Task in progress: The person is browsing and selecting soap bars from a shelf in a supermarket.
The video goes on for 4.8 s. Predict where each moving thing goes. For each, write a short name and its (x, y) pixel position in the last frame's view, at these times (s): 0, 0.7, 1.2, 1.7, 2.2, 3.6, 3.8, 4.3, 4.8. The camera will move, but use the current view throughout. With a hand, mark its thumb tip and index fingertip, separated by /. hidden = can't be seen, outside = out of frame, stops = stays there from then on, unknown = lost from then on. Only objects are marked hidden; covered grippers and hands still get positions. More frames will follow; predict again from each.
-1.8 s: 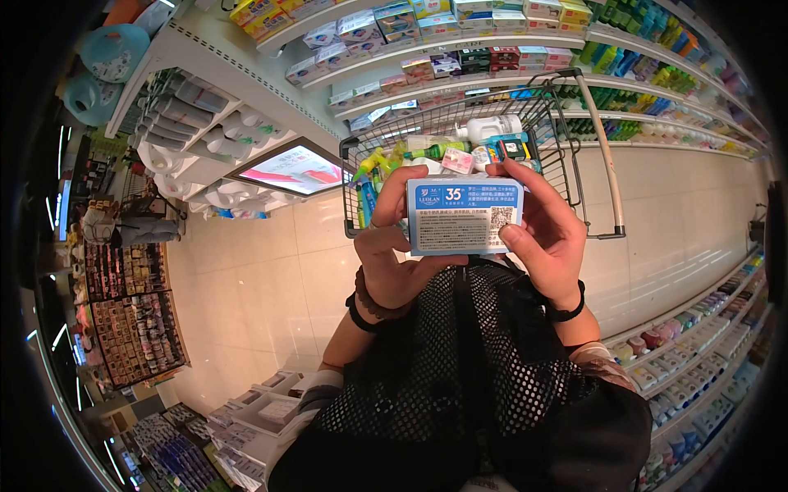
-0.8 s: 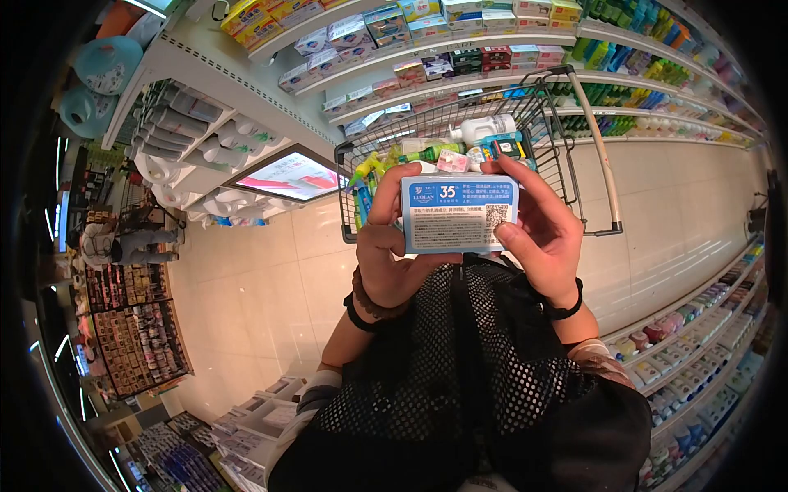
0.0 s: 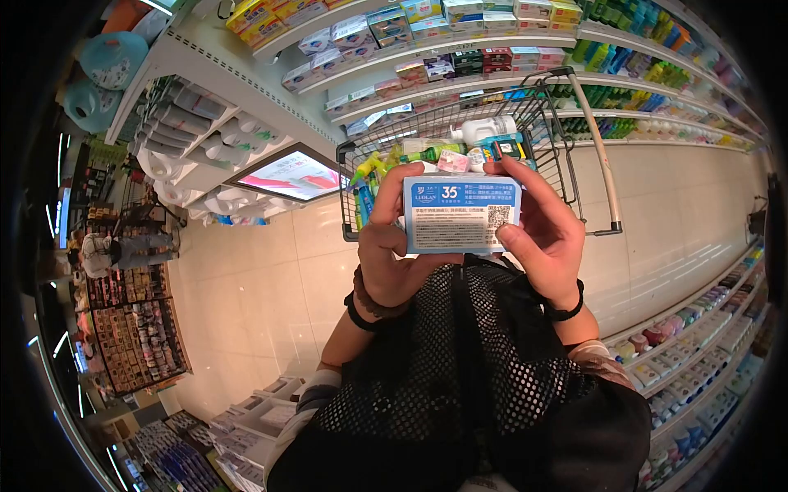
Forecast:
blue soap box: (462, 215) (472, 208) (496, 170) (500, 122) (486, 89) (521, 191) (521, 187) (510, 187) (524, 178)
left hand: (465, 256)/(412, 230) (475, 256)/(421, 223) (490, 223)/(446, 204) (501, 183)/(458, 171) (494, 152)/(448, 128) (406, 244)/(391, 229) (406, 243)/(395, 230) (408, 240)/(398, 228) (403, 246)/(393, 236)
right hand: (499, 226)/(505, 158) (506, 222)/(510, 155) (520, 194)/(521, 131) (525, 151)/(516, 99) (509, 125)/(496, 77) (528, 190)/(522, 186) (527, 193)/(522, 183) (516, 197)/(514, 181) outside

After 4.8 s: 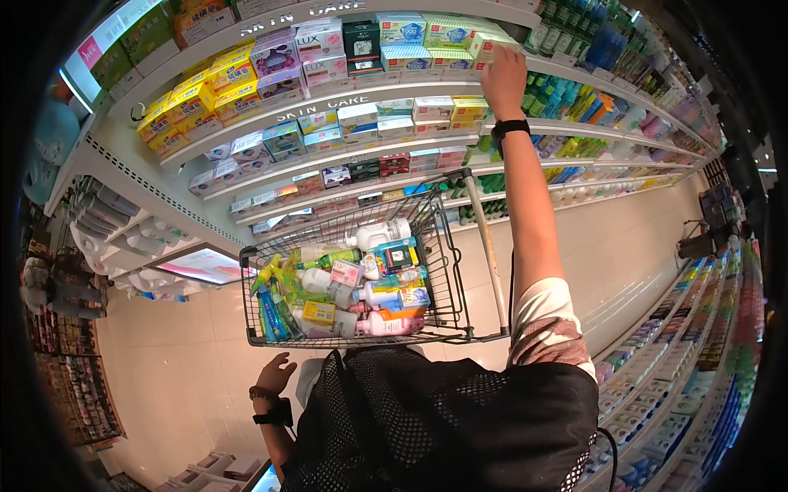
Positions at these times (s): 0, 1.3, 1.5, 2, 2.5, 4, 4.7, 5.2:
cream and orange goat milk soap box: (491, 47) (301, 373) (290, 405) (279, 416) (268, 411) (247, 433) stops
left hand: (294, 363)/(285, 351) (291, 415)/(249, 360) (274, 439)/(226, 407) (262, 455)/(209, 426) (254, 448)/(199, 419) (251, 453)/(198, 428) (259, 451)/(183, 417) (259, 438)/(224, 415)
right hand: (491, 55)/(492, 35) (308, 390)/(303, 385) (282, 422)/(273, 421) (266, 460)/(259, 417) (254, 455)/(244, 409) (247, 462)/(231, 420) (267, 427)/(252, 407) (263, 411)/(258, 394)

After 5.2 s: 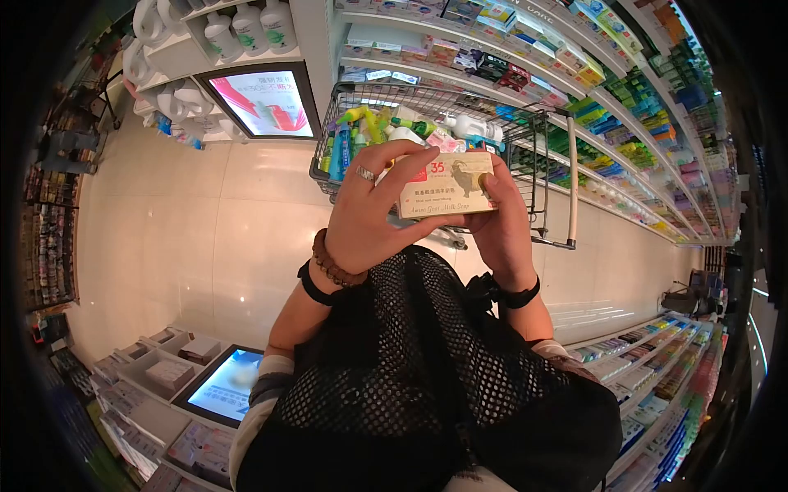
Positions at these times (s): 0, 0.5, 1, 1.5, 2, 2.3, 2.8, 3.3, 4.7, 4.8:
cream and orange goat milk soap box: (448, 184) (463, 194) (497, 211) (498, 206) (507, 179) (468, 205) (480, 207) (489, 214) stops
left hand: (437, 216)/(426, 152) (454, 229)/(427, 144) (449, 229)/(452, 166) (463, 232)/(467, 187) (412, 182)/(410, 158) (373, 187)/(367, 167) (418, 171)/(412, 153) (414, 174)/(407, 160) (508, 178)/(507, 101) (514, 183)/(517, 108)
right hand: (491, 163)/(467, 151) (504, 178)/(475, 162) (484, 235)/(512, 186) (482, 227)/(527, 156) (504, 193)/(514, 185) (477, 214)/(476, 206) (479, 225)/(475, 221) (536, 100)/(531, 99) (538, 147)/(542, 125) (538, 151)/(546, 128)

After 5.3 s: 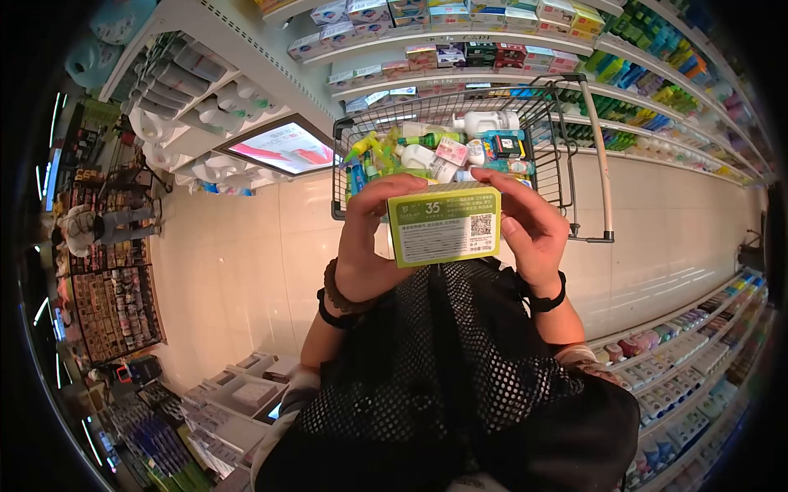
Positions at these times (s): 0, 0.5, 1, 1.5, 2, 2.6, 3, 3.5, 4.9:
green soap box: (445, 225) (432, 227) (447, 227) (447, 214) (441, 198) (441, 197) (454, 198) (461, 208) (499, 180)
left hand: (445, 256)/(406, 185) (432, 251)/(396, 189) (446, 252)/(409, 186) (446, 239)/(399, 174) (444, 230)/(397, 162) (446, 226)/(395, 158) (457, 231)/(412, 162) (467, 237)/(444, 151) (462, 229)/(452, 156)
right hand: (503, 218)/(491, 172) (494, 220)/(482, 173) (507, 221)/(496, 174) (486, 484)/(435, 461) outside (589, 213)/(579, 203) (491, 184)/(490, 140) (485, 180)/(476, 140) (527, 185)/(522, 116)

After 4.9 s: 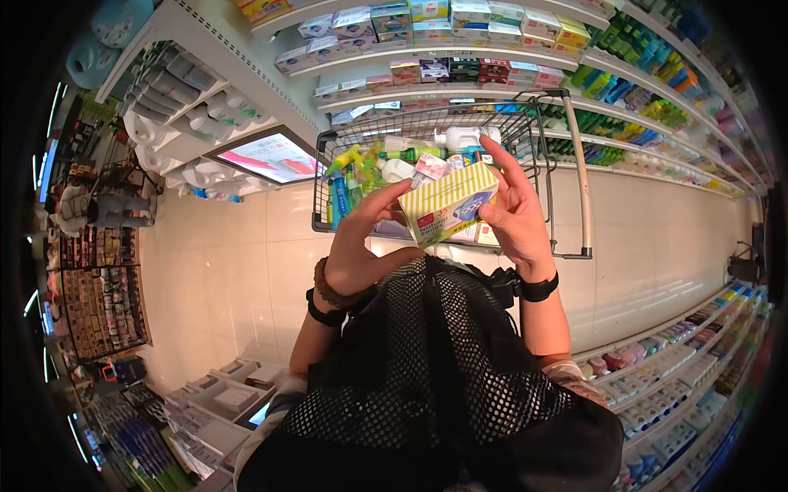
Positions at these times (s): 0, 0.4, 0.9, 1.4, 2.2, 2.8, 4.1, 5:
green soap box: (449, 203) (443, 194) (455, 183) (475, 175) (460, 229) stops
yellow soap box: (573, 34) (573, 34) (573, 34) (573, 34) (573, 34) (566, 32) (408, 206) (504, 237)
left hand: (418, 249)/(407, 180) (430, 228)/(429, 183) (448, 217)/(435, 186) (382, 208)/(376, 197) (351, 252)/(341, 241) (360, 261)/(350, 250) (398, 219)/(390, 153) (511, 254)/(524, 208)
right hand: (479, 207)/(481, 138) (462, 192)/(448, 156) (455, 185)/(440, 141) (479, 185)/(484, 172) (461, 195)/(461, 187) (574, 33)/(567, 17) (453, 206)/(444, 176) (538, 243)/(535, 199)

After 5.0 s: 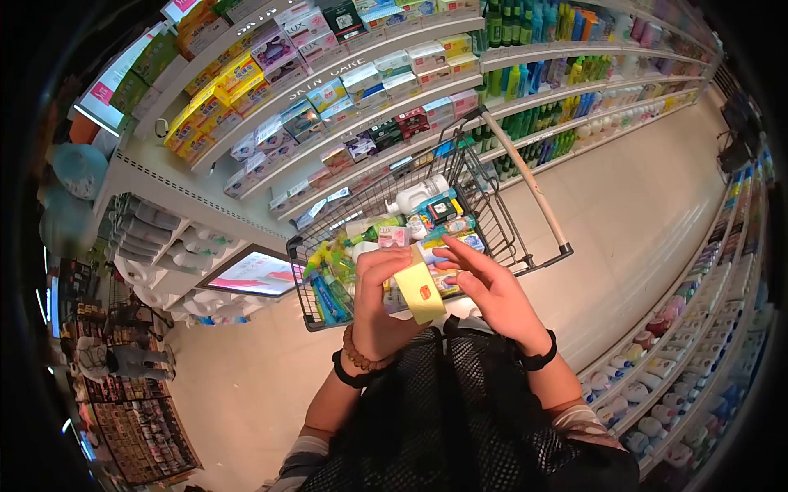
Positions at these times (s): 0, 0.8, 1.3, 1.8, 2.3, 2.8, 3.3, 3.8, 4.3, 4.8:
yellow soap box: (419, 287) (548, 259) (554, 259) (561, 267) (531, 281) (488, 228) (402, 266) (365, 239) (348, 255) (348, 255)
left hand: (439, 298)/(412, 254) (548, 288)/(530, 239) (553, 283)/(536, 252) (557, 294)/(535, 267) (543, 300)/(525, 245) (384, 329)/(358, 301) (355, 362)/(338, 350) (335, 350)/(322, 340) (323, 349)/(312, 340) (342, 366)/(327, 361)
right hand: (454, 278)/(443, 236) (587, 247)/(552, 212) (593, 248)/(562, 212) (595, 257)/(572, 218) (549, 262)/(532, 234) (490, 221)/(499, 214) (404, 262)/(408, 256) (363, 245)/(370, 242) (371, 197)/(364, 184) (422, 56)/(416, 46)

